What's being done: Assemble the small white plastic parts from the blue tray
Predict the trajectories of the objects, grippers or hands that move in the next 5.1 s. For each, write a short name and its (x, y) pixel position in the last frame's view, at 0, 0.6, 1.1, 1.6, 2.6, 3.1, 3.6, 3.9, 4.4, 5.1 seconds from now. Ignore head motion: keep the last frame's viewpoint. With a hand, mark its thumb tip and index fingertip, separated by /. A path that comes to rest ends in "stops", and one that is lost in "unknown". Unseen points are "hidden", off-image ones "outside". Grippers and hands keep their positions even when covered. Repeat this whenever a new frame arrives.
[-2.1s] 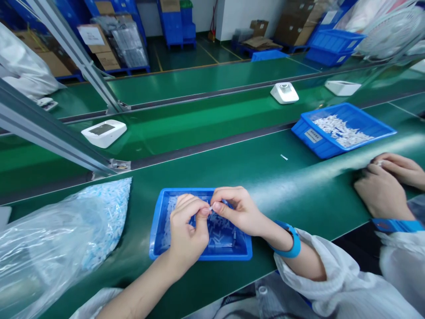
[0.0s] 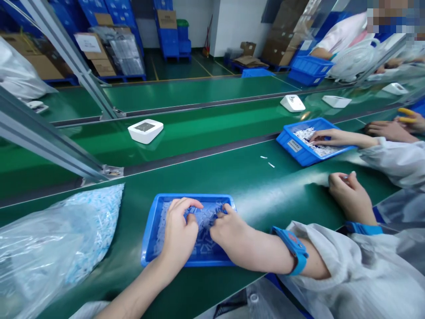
left hand: (188, 216)/(202, 209) (181, 204)/(189, 205) (181, 221)/(191, 219) (176, 220)/(188, 222) (198, 197)/(193, 202) (198, 198)/(196, 216) (204, 209)/(203, 217) (203, 206)/(203, 221) (203, 207)/(203, 221) (198, 211)/(205, 220)
right hand: (344, 176)/(354, 177) (345, 174)/(349, 176) (232, 230)/(223, 218) (216, 221)/(212, 229) (198, 201)/(196, 209) (200, 201)/(194, 204) (198, 203)/(204, 209) (200, 202)/(205, 209) (200, 203)/(207, 212) (201, 209)/(205, 221)

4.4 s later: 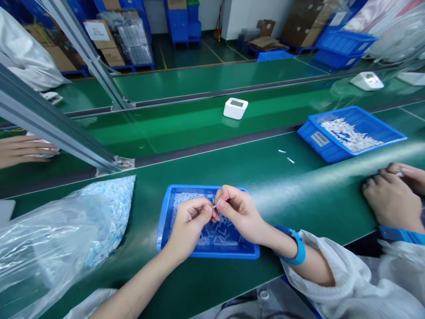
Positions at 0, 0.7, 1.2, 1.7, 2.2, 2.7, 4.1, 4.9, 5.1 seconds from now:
small blue plastic tray: (207, 222) (207, 222) (207, 222) (207, 222) (207, 222) (207, 222) (204, 227) (199, 203) (196, 205)
clear plastic bag of parts: (66, 240) (66, 240) (66, 240) (66, 240) (66, 240) (66, 240) (42, 267) (28, 277) (16, 283)
left hand: (218, 204)/(218, 219) (212, 207)/(219, 218) (213, 204)/(219, 213) (208, 209)/(214, 220) (208, 213)/(217, 221) (209, 211)/(217, 213) outside outside/(18, 294) (85, 316)/(119, 270)
right hand: (216, 201)/(222, 210) (215, 206)/(220, 219) (213, 206)/(218, 217) (217, 208)/(211, 210) (219, 212)/(213, 222) (220, 207)/(215, 210) (242, 214)/(226, 193) (199, 177)/(180, 159) (203, 175)/(186, 159)

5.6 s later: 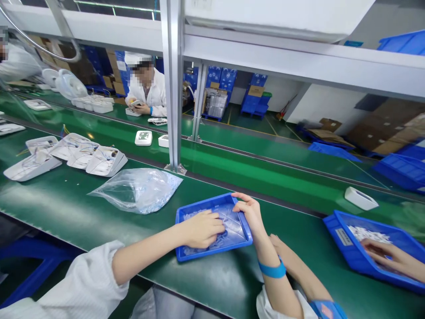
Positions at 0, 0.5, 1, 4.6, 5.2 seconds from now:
handful of white plastic parts: hidden hidden hidden (107, 212) (200, 230)
left hand: (218, 238)/(219, 236) (219, 231)/(215, 232) (217, 251)/(215, 259) (116, 193)/(112, 203) unknown
right hand: (236, 206)/(231, 196) (239, 212)/(236, 202) (244, 217)/(241, 208) (239, 224)/(238, 221) (239, 224)/(237, 221)

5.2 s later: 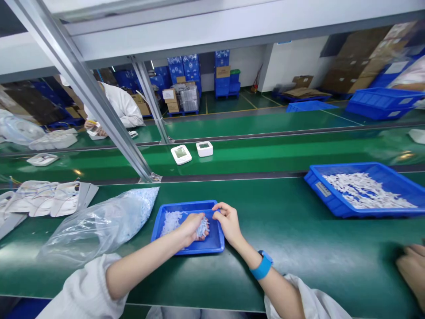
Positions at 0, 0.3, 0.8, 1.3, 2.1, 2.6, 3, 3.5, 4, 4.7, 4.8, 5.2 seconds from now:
handful of white plastic parts: (169, 238) (209, 230) (207, 232) (207, 232) (207, 232) (207, 232) (207, 232) (207, 232) hidden hidden hidden hidden
handful of white plastic parts: hidden hidden hidden hidden hidden (107, 227) (95, 236) (121, 260) (204, 230) (210, 232) (210, 232) hidden
right hand: (215, 216)/(213, 213) (215, 215)/(213, 212) (214, 215)/(213, 213) (214, 215)/(213, 212) (213, 214)/(213, 212) (213, 214)/(213, 212) (214, 214)/(213, 213) (214, 214)/(213, 212) (213, 215)/(212, 213) (222, 220)/(219, 219) (223, 215)/(218, 214) (212, 226)/(207, 229)

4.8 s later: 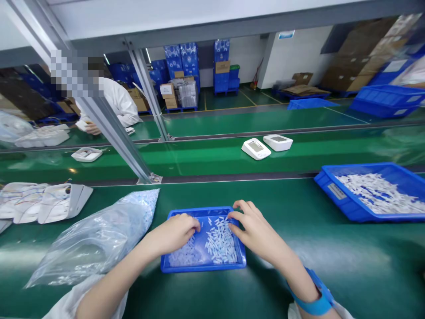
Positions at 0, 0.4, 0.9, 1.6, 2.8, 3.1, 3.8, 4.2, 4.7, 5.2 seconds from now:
small white plastic part: hidden hidden hidden (201, 229) (210, 215) stops
left hand: (194, 227)/(201, 232) (192, 236)/(196, 238) (189, 241)/(195, 243) (193, 226)/(196, 230) (210, 206)/(208, 234) (211, 207)/(210, 236) (213, 210)/(209, 233) (214, 214)/(212, 239) (209, 212)/(215, 239) (209, 214)/(206, 236)
right hand: (232, 222)/(226, 221) (219, 233)/(213, 235) (220, 232)/(212, 234) (203, 229)/(201, 233) (212, 209)/(215, 221) (214, 207)/(217, 220) (212, 215)/(214, 230) (213, 218)/(215, 231) (215, 209)/(217, 220) (212, 214)/(213, 222)

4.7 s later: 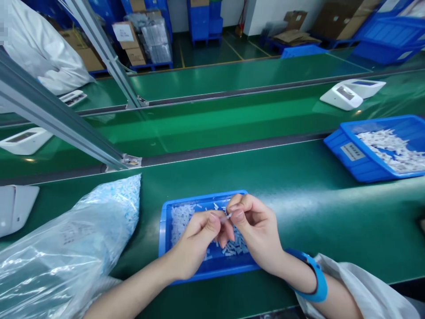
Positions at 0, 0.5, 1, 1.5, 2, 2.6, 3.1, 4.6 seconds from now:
small white plastic part: (227, 217) (224, 217) (223, 221) (224, 219) (224, 220) (223, 223) (222, 222) (221, 228)
left hand: (223, 211)/(234, 245) (223, 213)/(220, 240) (221, 218)/(218, 243) (221, 215)/(220, 237) (219, 220)/(224, 233) (219, 223)/(223, 238) (218, 223)/(225, 231) (218, 225)/(225, 233)
right hand: (235, 209)/(237, 221) (229, 214)/(231, 225) (225, 214)/(234, 230) (227, 217)/(231, 229) (230, 215)/(230, 227) (226, 223)/(229, 237) (226, 221)/(224, 225) (226, 227)/(234, 243)

